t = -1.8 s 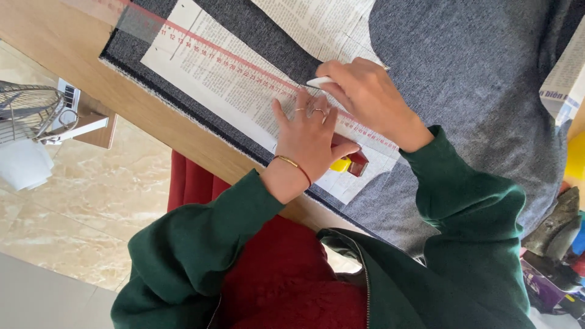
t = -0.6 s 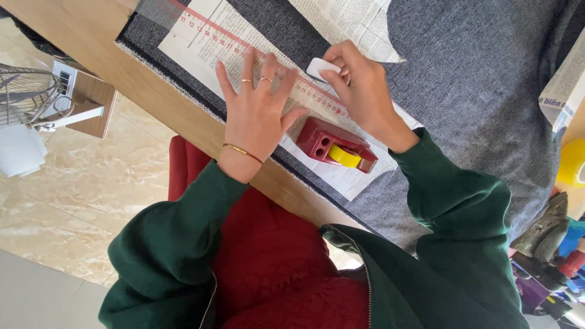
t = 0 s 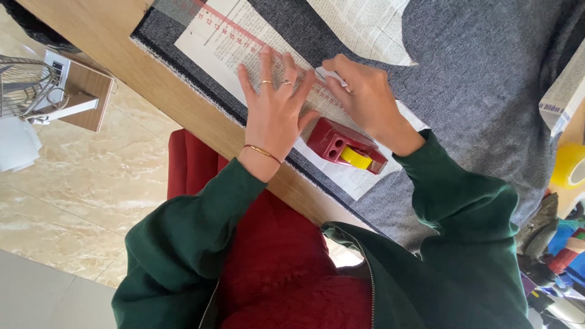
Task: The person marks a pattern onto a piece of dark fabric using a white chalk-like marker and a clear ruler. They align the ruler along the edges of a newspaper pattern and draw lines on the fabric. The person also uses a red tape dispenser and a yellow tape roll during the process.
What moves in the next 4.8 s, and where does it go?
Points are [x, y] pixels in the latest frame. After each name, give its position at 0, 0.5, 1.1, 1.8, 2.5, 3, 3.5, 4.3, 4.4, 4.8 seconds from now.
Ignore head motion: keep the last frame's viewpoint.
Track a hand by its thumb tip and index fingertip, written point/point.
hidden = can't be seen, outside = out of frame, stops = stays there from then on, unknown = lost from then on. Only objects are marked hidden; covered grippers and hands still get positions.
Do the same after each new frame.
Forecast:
white tailor's chalk: [327, 76] [307, 52] [276, 4] outside outside outside [207, 18] [198, 75] [182, 53] [175, 50]
left hand: [318, 110]/[310, 71] [289, 74]/[274, 41] [283, 73]/[266, 34] [276, 76]/[255, 18] [275, 83]/[254, 30] [274, 82]/[253, 25] [275, 80]/[258, 23] [206, 53]/[235, 26] [198, 52]/[233, 22] [191, 48]/[233, 21]
right hand: [328, 78]/[328, 73] [305, 55]/[306, 48] [274, 11]/outside outside outside outside unknown

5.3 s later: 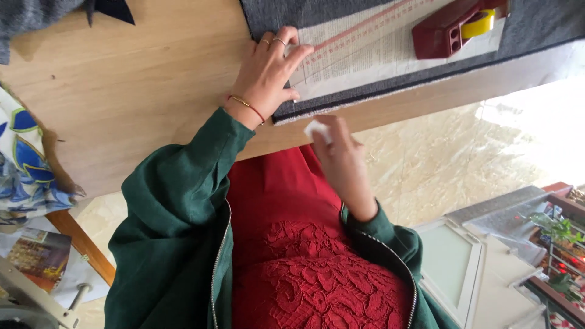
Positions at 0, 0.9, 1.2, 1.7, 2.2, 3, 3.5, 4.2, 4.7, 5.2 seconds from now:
white tailor's chalk: [317, 131] [501, 38] [505, 31] [505, 31] [505, 31] [505, 31] [505, 31] [505, 31] [505, 31] [507, 20]
clear ruler with red markings: [364, 33] [364, 33] [364, 33] [364, 33] [364, 33] [364, 33] [345, 29] [382, 72] [355, 76] [347, 72]
red tape dispenser with yellow tape: [459, 25] [459, 25] [459, 25] [459, 25] [450, 32] [476, 7] stops
left hand: [292, 97]/[306, 55] [381, 71]/[392, 50] [382, 68]/[393, 49] [362, 60]/[354, 44] [394, 64]/[406, 34] [394, 64]/[406, 30] [391, 64]/[405, 29] [384, 85]/[371, 63] [360, 83]/[352, 71] [365, 83]/[353, 69]
right hand: [314, 135]/[317, 124] [510, 35]/[510, 43] [507, 30]/outside outside [458, 56]/[468, 6] [485, 35]/outside outside [540, 52]/[543, 32] [499, 30]/[523, 17] [507, 11]/[532, 1]

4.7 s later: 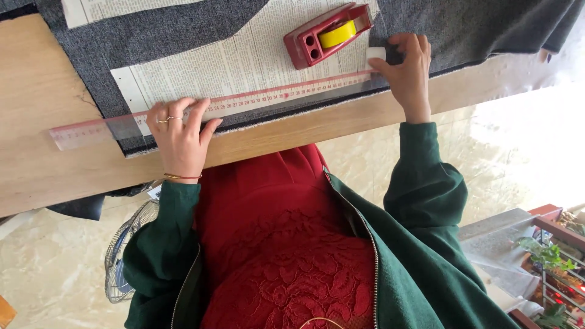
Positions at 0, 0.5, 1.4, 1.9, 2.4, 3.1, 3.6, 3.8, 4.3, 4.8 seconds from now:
white tailor's chalk: [376, 58] [377, 51] [401, 62] [399, 66] [392, 67] [405, 71] [403, 73] [402, 73] [413, 86] [217, 135]
clear ruler with red markings: [240, 106] [238, 101] [228, 103] [244, 100] [243, 102] [232, 107] [227, 106] [226, 108] [240, 105] [288, 90]
left hand: [221, 115]/[206, 103] [222, 115]/[205, 102] [218, 112]/[206, 99] [196, 152]/[171, 130] [159, 152]/[128, 138] [165, 158]/[141, 136] [164, 158]/[143, 137] [165, 159]/[144, 137] [152, 131]/[157, 128] [196, 96]/[238, 94]
right hand: [372, 60]/[390, 48] [378, 43]/[396, 33] [415, 59]/[409, 67] [414, 67]/[410, 74] [407, 71]/[404, 76] [416, 75]/[411, 78] [414, 75]/[409, 77] [413, 74]/[408, 73] [420, 88]/[419, 90] [221, 136]/[222, 134]

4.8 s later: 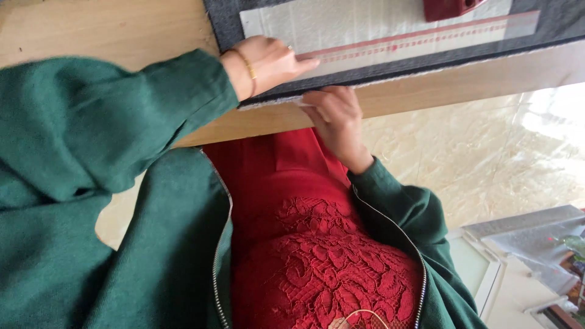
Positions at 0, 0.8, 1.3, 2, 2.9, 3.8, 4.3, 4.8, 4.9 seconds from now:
white tailor's chalk: [303, 102] [331, 61] [350, 33] hidden hidden outside outside outside outside
clear ruler with red markings: [361, 57] outside outside [359, 1] [314, 22] [289, 40] [285, 43] [281, 47] [278, 49]
left hand: [274, 57]/[319, 58] [296, 31]/[335, 3] [338, 4]/[344, 16] [329, 3]/outside outside outside outside outside outside
right hand: [305, 105]/[307, 103] [293, 59]/[289, 63] [359, 29]/[349, 33] [418, 3]/[392, 10] outside outside outside outside outside

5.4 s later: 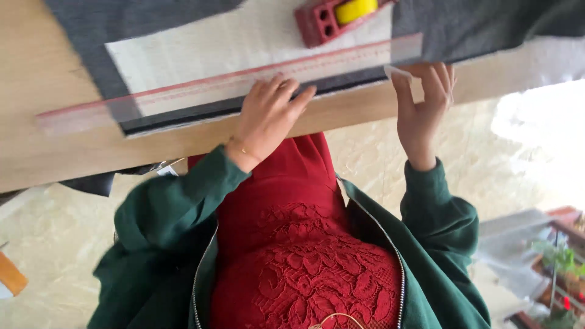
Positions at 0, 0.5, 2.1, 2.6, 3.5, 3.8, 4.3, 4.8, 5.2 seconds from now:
white tailor's chalk: [397, 73] [426, 31] outside stops
left hand: [296, 105]/[310, 84] [254, 24]/outside unknown
right hand: [397, 69]/[397, 71] [437, 19]/[442, 30] [388, 59]/[392, 4] [371, 1]/outside outside outside outside outside outside

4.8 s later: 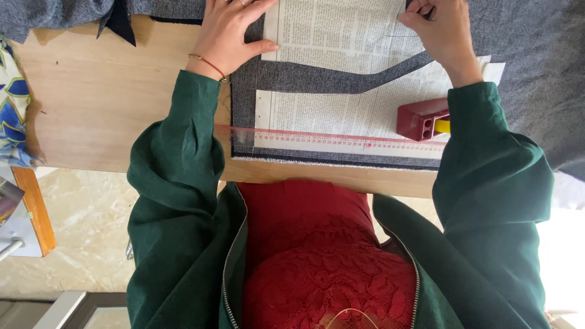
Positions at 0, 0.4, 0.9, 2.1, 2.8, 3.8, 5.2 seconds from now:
white tailor's chalk: [494, 73] [494, 73] [494, 73] [494, 73] [493, 73] [438, 33] [423, 27]
red tape dispenser with yellow tape: [430, 120] [430, 120] [435, 120] [348, 25] stops
left hand: [277, 45]/outside [277, 44]/outside [273, 46]/outside [271, 46]/outside [424, 84]/[431, 41] [444, 74]/[434, 41] [441, 83]/[425, 44]
right hand: [403, 13]/[413, 15] [406, 11]/[416, 15] [433, 139]/[435, 101] [482, 57]/[497, 33] [481, 81]/[505, 78] [451, 33]/[442, 24] [439, 27]/[428, 21]

